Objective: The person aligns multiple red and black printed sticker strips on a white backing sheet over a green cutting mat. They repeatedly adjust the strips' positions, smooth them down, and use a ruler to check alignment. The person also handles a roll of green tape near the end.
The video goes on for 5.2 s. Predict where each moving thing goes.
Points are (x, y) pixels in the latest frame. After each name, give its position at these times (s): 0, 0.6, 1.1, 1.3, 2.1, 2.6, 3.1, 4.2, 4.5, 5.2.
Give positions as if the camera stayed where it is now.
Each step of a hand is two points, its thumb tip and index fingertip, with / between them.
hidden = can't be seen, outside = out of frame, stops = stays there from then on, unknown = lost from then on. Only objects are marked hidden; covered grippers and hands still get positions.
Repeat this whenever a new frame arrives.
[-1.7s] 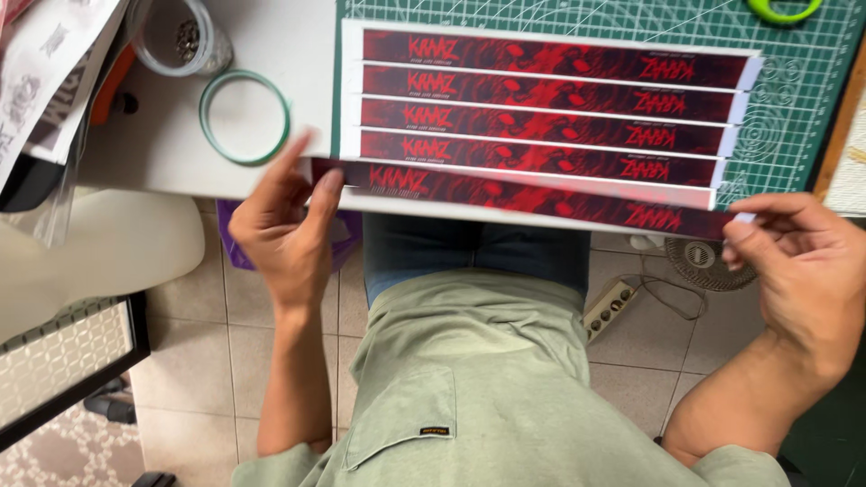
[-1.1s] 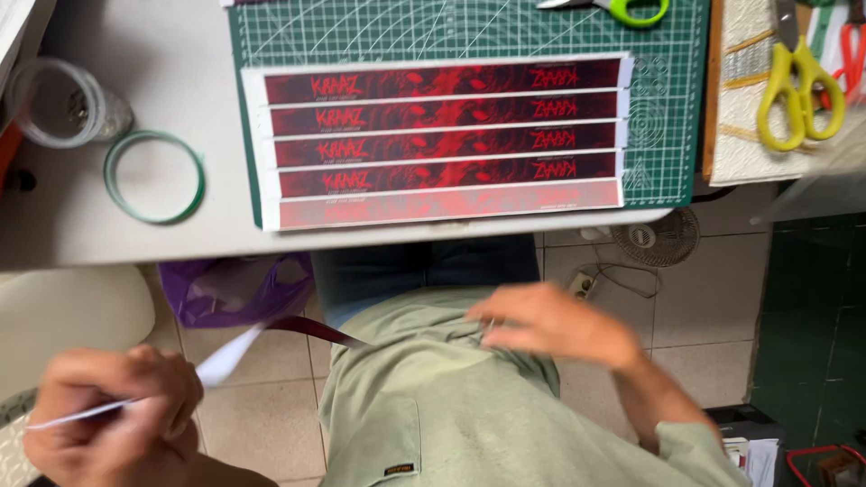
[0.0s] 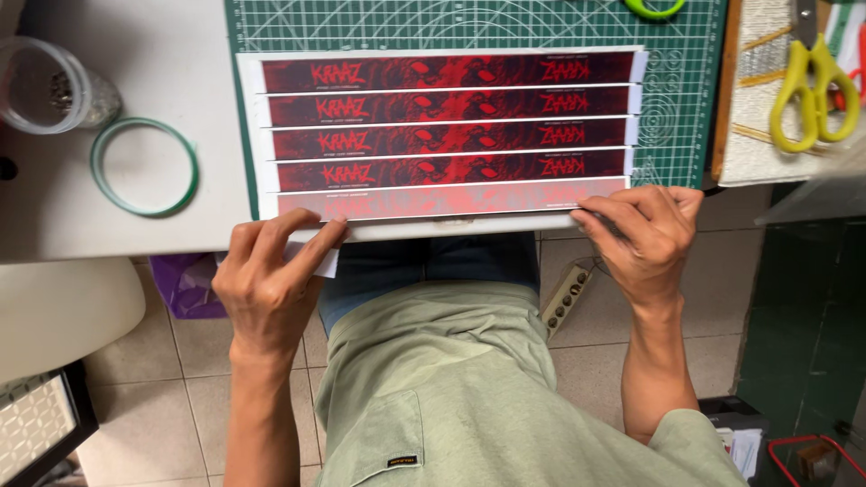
red and black printed strip: (326, 264) (335, 250) (336, 235) (334, 228) (336, 226) (337, 228) (341, 372) (405, 256) (449, 205) (463, 163)
white backing sheet with red strips: (447, 135) (455, 125) (457, 113) (452, 104) (453, 106) (452, 104) (461, 102) (451, 95) stops
left hand: (334, 230)/(341, 216) (323, 224)/(341, 211) (319, 207)/(342, 193) (314, 206)/(340, 186) (317, 203)/(342, 185) (326, 199)/(343, 181) (403, 338)/(378, 292) (173, 230)/(216, 192) (243, 187)/(243, 176) (273, 160)/(256, 144)
right hand: (570, 215)/(587, 207) (580, 208)/(590, 207) (578, 195)/(589, 198) (575, 190)/(588, 192) (576, 186)/(586, 182) (576, 185)/(589, 183) (578, 183)/(593, 184) (589, 272)/(577, 261) (651, 201)/(638, 191) (643, 153)/(651, 142)

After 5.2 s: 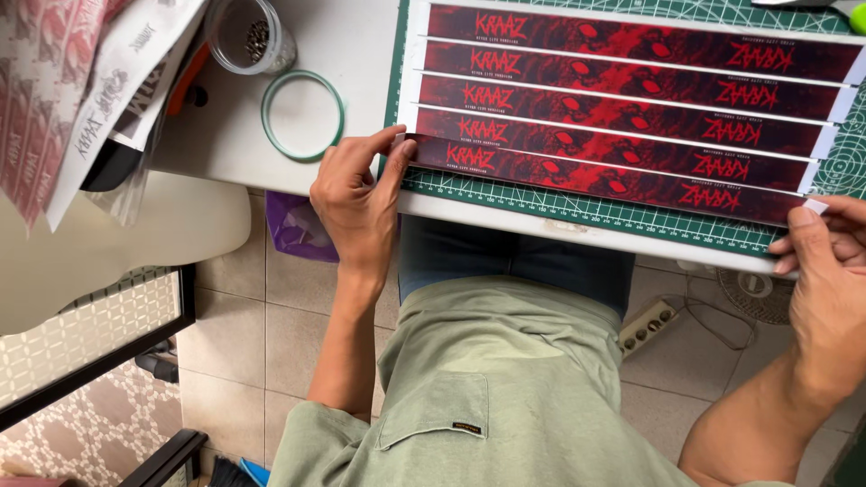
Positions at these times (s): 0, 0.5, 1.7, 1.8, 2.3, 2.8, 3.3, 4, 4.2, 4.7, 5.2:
red and black printed strip: (590, 179) (587, 176) (585, 173) (587, 173) (584, 171) (572, 182) (575, 181) (576, 180) (576, 179) (592, 168) (591, 169)
left hand: (410, 142)/(400, 125) (411, 144)/(402, 132) (406, 140)/(399, 134) (409, 141)/(400, 134) (408, 144)/(400, 135) (390, 158)/(387, 152) (394, 154)/(387, 153) (395, 151)/(388, 150) (397, 154)/(391, 150) (409, 139)/(402, 131) (411, 140)/(404, 134)
right hand: (805, 208)/(820, 197) (795, 207)/(812, 198) (790, 225)/(807, 208) (789, 223)/(809, 209) (784, 214)/(811, 200) (769, 213)/(807, 195) (774, 210)/(809, 192) (775, 208)/(798, 200) (776, 207)/(799, 199) (794, 212)/(791, 202) (796, 221)/(790, 205)

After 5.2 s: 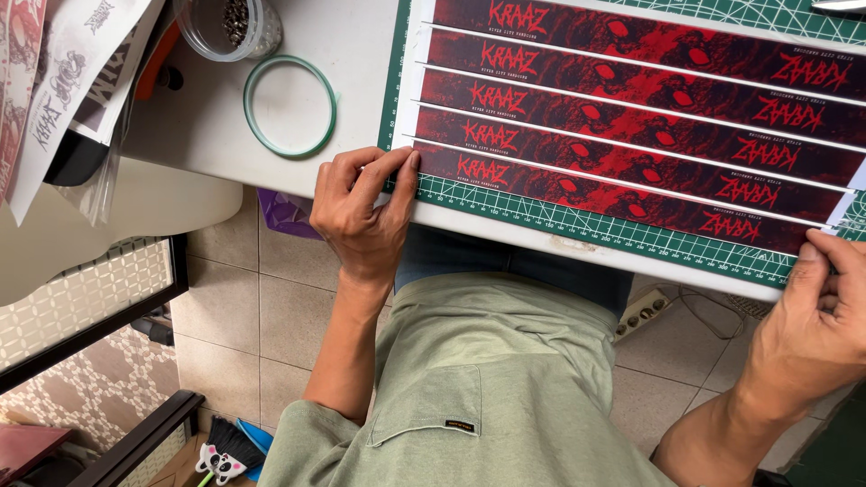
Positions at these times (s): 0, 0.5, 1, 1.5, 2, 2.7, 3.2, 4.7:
red and black printed strip: (605, 196) (605, 198) (600, 200) (587, 205) stops
left hand: (414, 155)/(406, 149) (414, 155)/(405, 148) (403, 159)/(399, 152) (564, 269)/(554, 221) (584, 296)/(581, 219) (576, 299)/(576, 210) (574, 296)/(580, 209) (576, 288)/(578, 208)
right hand: (812, 262)/(808, 245) (812, 264)/(809, 253) (807, 267)/(812, 243) (818, 257)/(824, 249) (640, 258)/(658, 234) (644, 259)/(646, 228) (646, 258)/(650, 227) (683, 273)/(698, 248)

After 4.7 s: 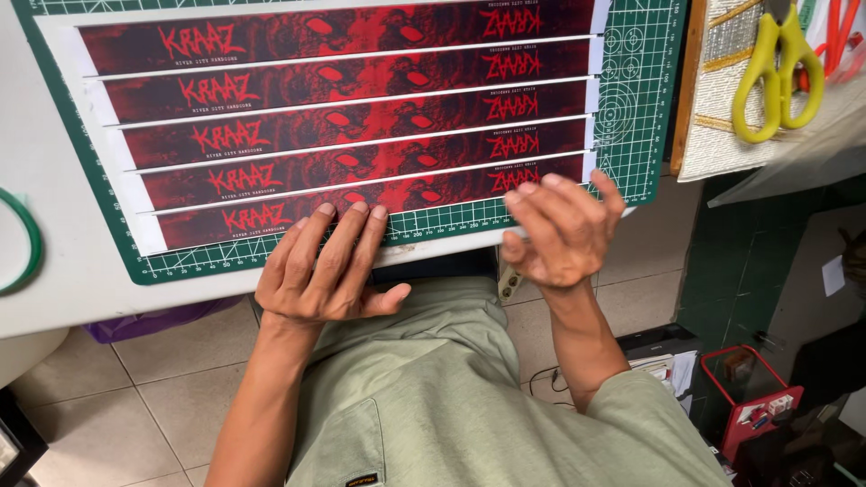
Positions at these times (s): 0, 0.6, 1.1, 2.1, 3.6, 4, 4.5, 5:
red and black printed strip: (390, 198) (392, 195) (391, 195) (413, 177) (409, 179) (410, 179) (404, 178) (401, 183)
left hand: (412, 285)/(381, 204) (414, 286)/(381, 204) (413, 286)/(381, 205) (420, 270)/(386, 194) (295, 300)/(251, 205) (295, 295)/(249, 204) (290, 296)/(247, 204) (288, 300)/(244, 205)
right hand: (500, 227)/(505, 198) (501, 217)/(498, 188) (503, 215)/(498, 188) (524, 201)/(514, 170) (523, 201)/(516, 172) (525, 201)/(518, 173) (523, 201)/(514, 171) (516, 203)/(509, 171)

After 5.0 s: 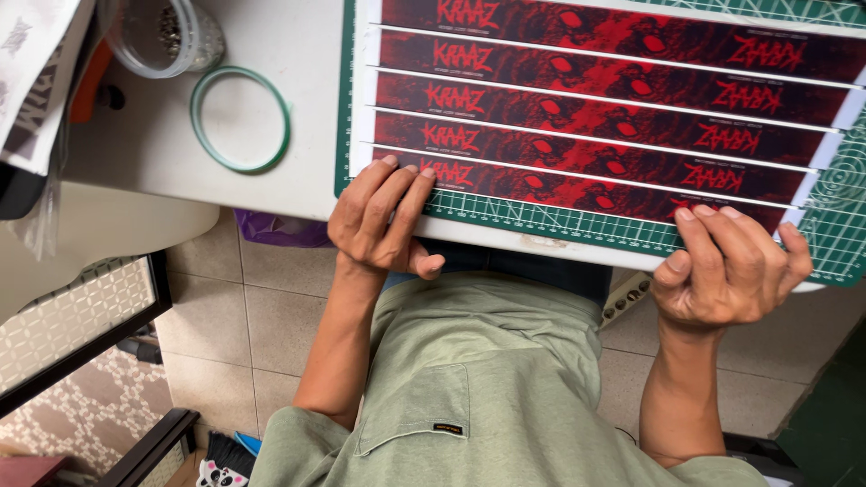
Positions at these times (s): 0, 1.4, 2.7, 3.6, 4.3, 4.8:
red and black printed strip: (568, 191) (550, 200) (559, 202) stops
left hand: (444, 261)/(430, 169) (423, 274)/(415, 189) (496, 279)/(461, 230) (519, 292)/(481, 255) (471, 278)/(418, 235) (460, 283)/(405, 242)
right hand: (680, 246)/(677, 212) (671, 265)/(670, 240) (540, 356)/(542, 345) (558, 364)/(556, 353) (517, 341)/(519, 332) (514, 341)/(515, 331)

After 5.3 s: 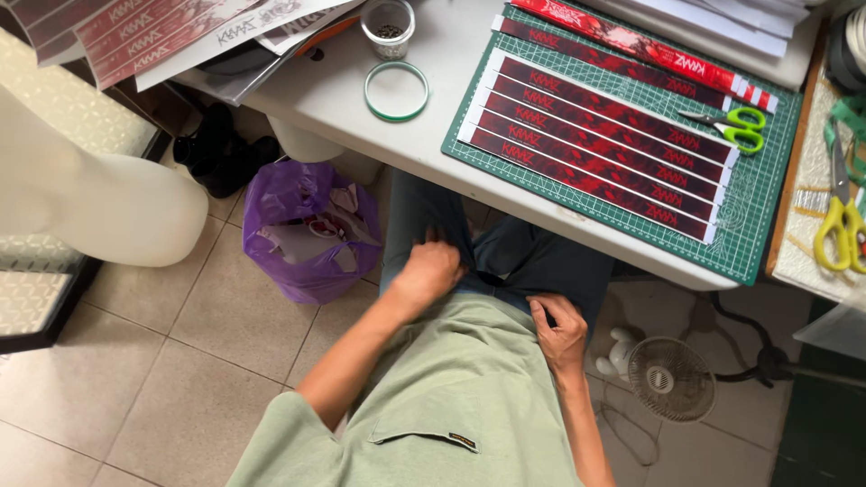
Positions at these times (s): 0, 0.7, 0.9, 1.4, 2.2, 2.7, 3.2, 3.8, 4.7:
roll of green tape: (396, 91) (388, 89) (400, 119) (491, 214) (485, 226) (487, 288) (485, 302) (469, 279) (463, 255)
left hand: (472, 268)/(454, 258) (413, 115)/(412, 106) (418, 142)/(418, 132) (502, 254)/(505, 236) (509, 272)/(515, 254) (513, 307)/(509, 262) (512, 331)/(514, 259) (484, 309)/(467, 319) (452, 273)/(455, 285)
right hand: (531, 296)/(531, 292) (531, 294)/(533, 290) (529, 296)/(529, 290) (565, 243)/(566, 219) (537, 245)/(544, 238) (555, 247)/(565, 239) (594, 218)/(599, 208) (593, 183)/(597, 182) (570, 107)/(572, 114)

